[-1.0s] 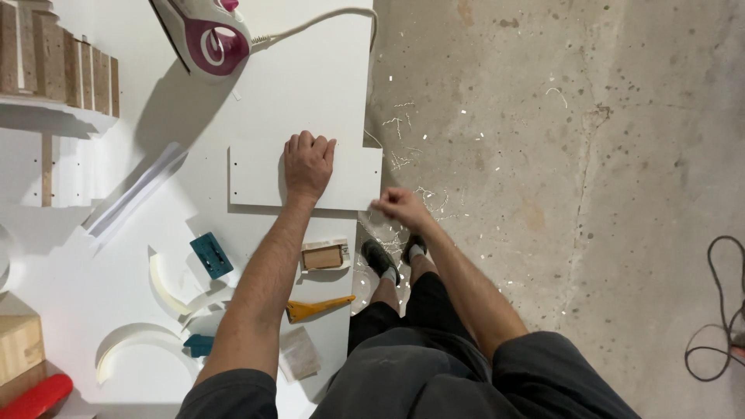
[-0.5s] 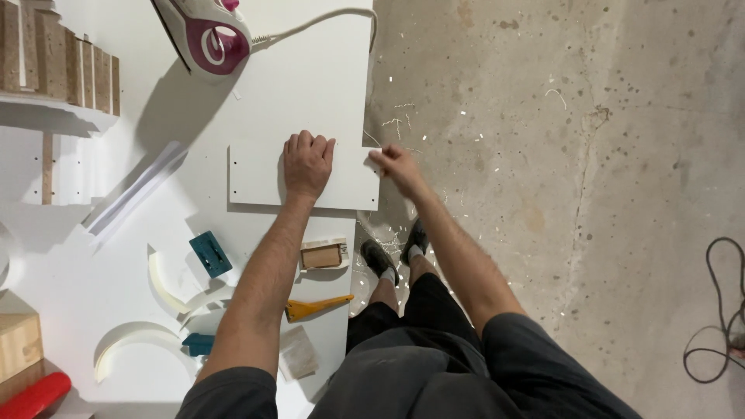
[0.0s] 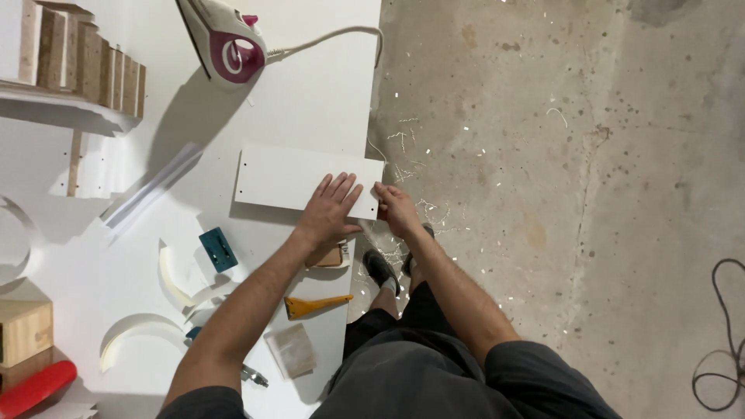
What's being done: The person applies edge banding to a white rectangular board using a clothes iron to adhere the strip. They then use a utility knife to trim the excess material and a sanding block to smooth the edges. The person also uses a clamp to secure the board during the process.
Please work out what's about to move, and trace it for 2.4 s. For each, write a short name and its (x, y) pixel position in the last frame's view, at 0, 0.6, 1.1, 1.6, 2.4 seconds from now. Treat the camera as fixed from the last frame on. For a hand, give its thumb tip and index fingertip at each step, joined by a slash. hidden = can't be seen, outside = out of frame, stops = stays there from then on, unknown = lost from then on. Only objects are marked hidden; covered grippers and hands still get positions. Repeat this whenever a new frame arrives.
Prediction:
white rectangular board with drilled holes: (309, 183) (307, 141) (312, 174) stops
small sanding block with sandpaper: (331, 256) (331, 256) (331, 256) (354, 236) (393, 204)
left hand: (361, 230)/(363, 186) (370, 155)/(360, 143) (371, 160)/(364, 151) (371, 165)/(359, 148) (369, 159)/(359, 145)
right hand: (373, 180)/(372, 189) (381, 172)/(385, 165) (374, 186)/(382, 189) (320, 271)/(310, 252) (387, 210)/(391, 205)

